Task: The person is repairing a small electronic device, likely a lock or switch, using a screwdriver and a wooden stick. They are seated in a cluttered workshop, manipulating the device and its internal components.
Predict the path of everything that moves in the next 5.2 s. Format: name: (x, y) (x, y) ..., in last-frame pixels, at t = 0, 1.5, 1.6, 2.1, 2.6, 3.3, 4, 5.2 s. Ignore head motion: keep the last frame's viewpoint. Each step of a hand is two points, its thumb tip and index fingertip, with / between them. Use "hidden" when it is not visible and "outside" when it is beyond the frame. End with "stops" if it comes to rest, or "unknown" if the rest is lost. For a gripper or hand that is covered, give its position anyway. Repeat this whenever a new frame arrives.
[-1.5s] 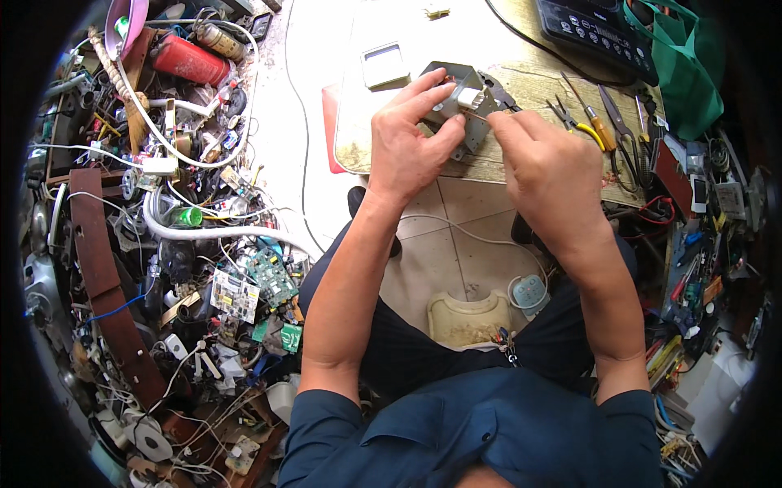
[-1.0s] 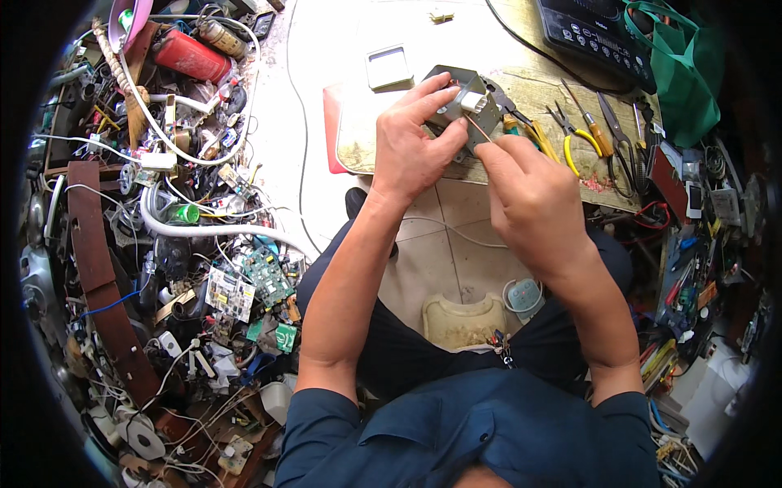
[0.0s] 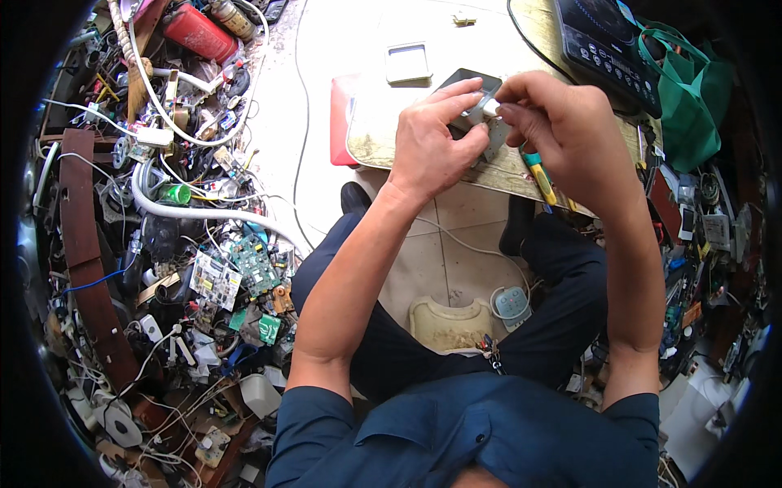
thin wooden stick: hidden (520, 146) (519, 147) (531, 147) (520, 139) (501, 127) (506, 128) (530, 157)
right hand: (507, 108)/(510, 105) (524, 145)/(511, 135) (516, 147)/(505, 136) (551, 147)/(525, 137) (512, 137)/(514, 137) (509, 127)/(511, 129) (520, 130)/(515, 133) (537, 161)/(527, 153)

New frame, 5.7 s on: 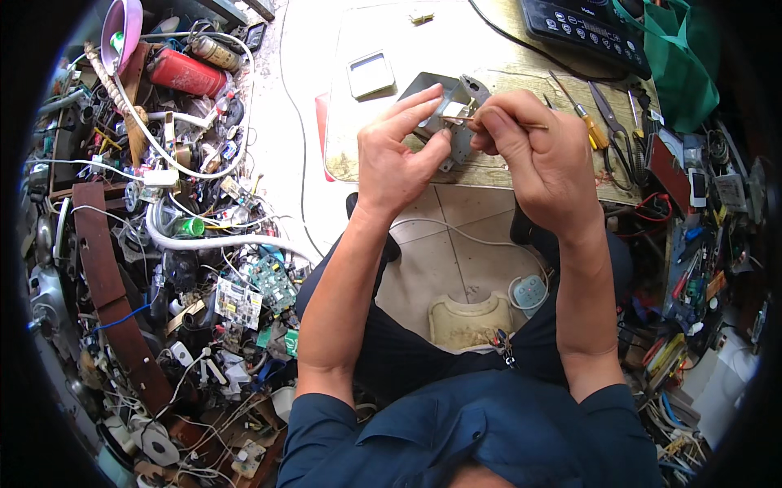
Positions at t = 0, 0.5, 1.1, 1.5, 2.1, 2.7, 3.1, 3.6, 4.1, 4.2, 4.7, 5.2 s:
grey metal box device with white connector: (442, 115) (446, 114) (431, 108) (439, 108) (435, 90) (434, 104) (441, 113) (448, 119) (450, 119) stops
thin wooden stick: (467, 120) (467, 125) hidden hidden hidden hidden (455, 128) (504, 141) (501, 140) (507, 141) (510, 174) (494, 131)
green and yellow screwdriver: (497, 122) (497, 122) (497, 122) (497, 122) (497, 122) (497, 122) (497, 122) (497, 122) (497, 122) (497, 122) (497, 122) (509, 156)
right hand: (487, 117)/(486, 121) (479, 136)/(481, 134) (454, 123)/(462, 125) (452, 163)/(455, 155) (441, 142)/(441, 134) (459, 141)/(458, 129) (473, 142)/(474, 137) (499, 140)/(492, 133) (495, 145)/(491, 132) (500, 149)/(494, 132) (541, 221)/(521, 191) (534, 164)/(508, 135)

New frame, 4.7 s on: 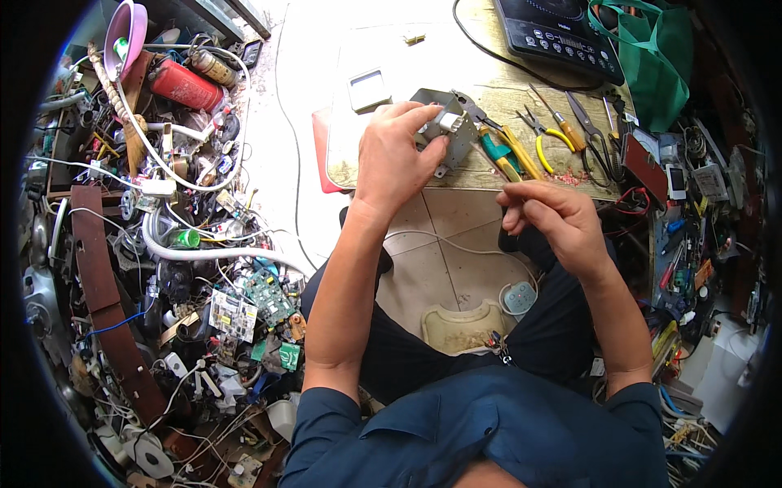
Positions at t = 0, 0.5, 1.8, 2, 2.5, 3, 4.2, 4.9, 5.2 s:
grey metal box device with white connector: (445, 127) (446, 127) (447, 121) (451, 122) (452, 120) (454, 119) (445, 96) (453, 118) (449, 112)
thin wooden stick: (496, 172) (481, 136) hidden hidden hidden hidden hidden hidden hidden
left hand: (441, 138)/(438, 109) (440, 133)/(441, 107) (448, 129)/(448, 103) (450, 127)/(450, 103) (451, 126)/(451, 102) (455, 125)/(451, 102) (455, 130)/(457, 111) (454, 124)/(451, 100) (452, 129)/(449, 106)
right hand: (526, 212)/(507, 187) (517, 163)/(494, 139) (484, 150)/(476, 130) (483, 146)/(483, 139) (480, 150)/(482, 145) (480, 145)/(476, 129) (466, 149)/(467, 147) (486, 149)/(471, 128) (466, 161)/(459, 148)

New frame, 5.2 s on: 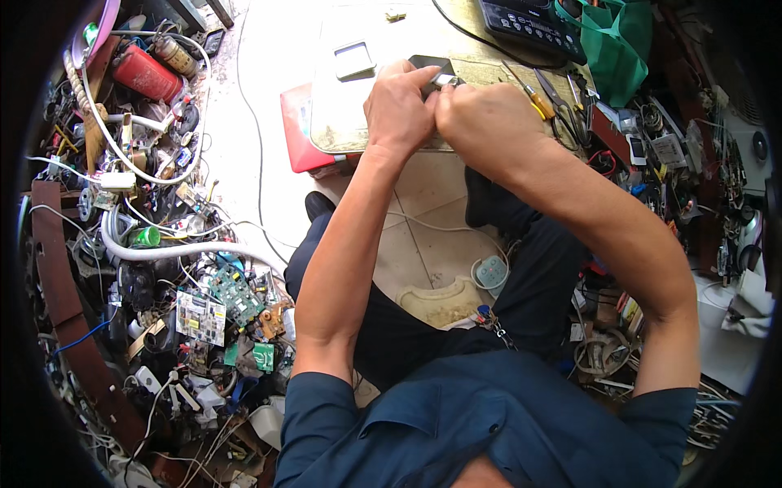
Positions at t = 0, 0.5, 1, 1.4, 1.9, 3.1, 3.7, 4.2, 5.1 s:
grey metal box device with white connector: (436, 78) (433, 78) (426, 96) (399, 96) (393, 92) (362, 86) (334, 84) (339, 79) hidden
left hand: (439, 94)/(435, 73) (438, 91)/(435, 70) (419, 94)/(418, 72) (389, 96)/(389, 74) (382, 87)/(378, 69) (349, 85)/(344, 62) (324, 83)/(317, 59) (321, 81)/(330, 66) unknown
right hand: (458, 118)/(450, 107) (453, 124)/(453, 115) (508, 157)/(505, 138) (519, 133)/(519, 124) (492, 115)/(493, 114) (471, 106)/(467, 109) (463, 95)/(459, 98) (477, 93)/(474, 97) (482, 85)/(477, 90)

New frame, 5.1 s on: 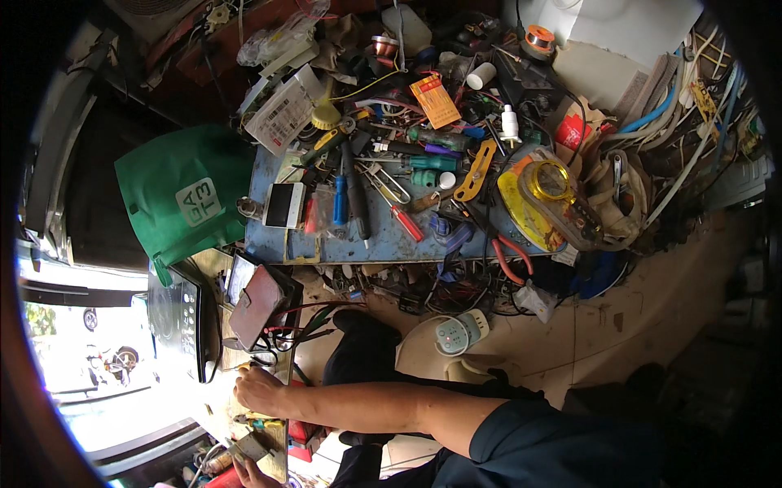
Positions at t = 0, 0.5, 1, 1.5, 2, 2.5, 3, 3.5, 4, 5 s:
grey metal box device with white connector: hidden hidden (247, 450) (247, 451) (243, 451) (245, 454) (245, 453) (251, 460) (248, 464) (248, 468)
right hand: (243, 398)/(248, 396) (245, 397)/(248, 394) (259, 407)/(255, 401) (317, 426)/(308, 412) (316, 420)/(314, 411) (359, 399)/(353, 388) (421, 362)/(421, 360) (365, 316)/(360, 313) (376, 268)/(361, 263) (394, 292)/(376, 282)

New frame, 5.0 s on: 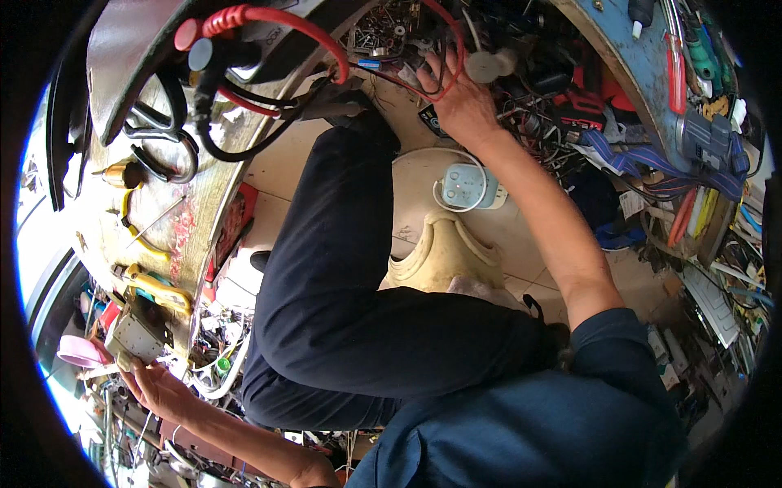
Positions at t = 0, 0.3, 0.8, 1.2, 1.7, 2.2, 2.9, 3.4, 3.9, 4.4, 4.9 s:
right hand: (438, 91)/(423, 63) (401, 95)/(388, 64) (444, 62)/(454, 27) (441, 81)/(445, 50) (349, 38)/(348, 19) outside (390, 45)/(379, 31) (377, 55)/(363, 39) (385, 68)/(376, 45) (392, 64)/(387, 48) (396, 54)/(385, 44)

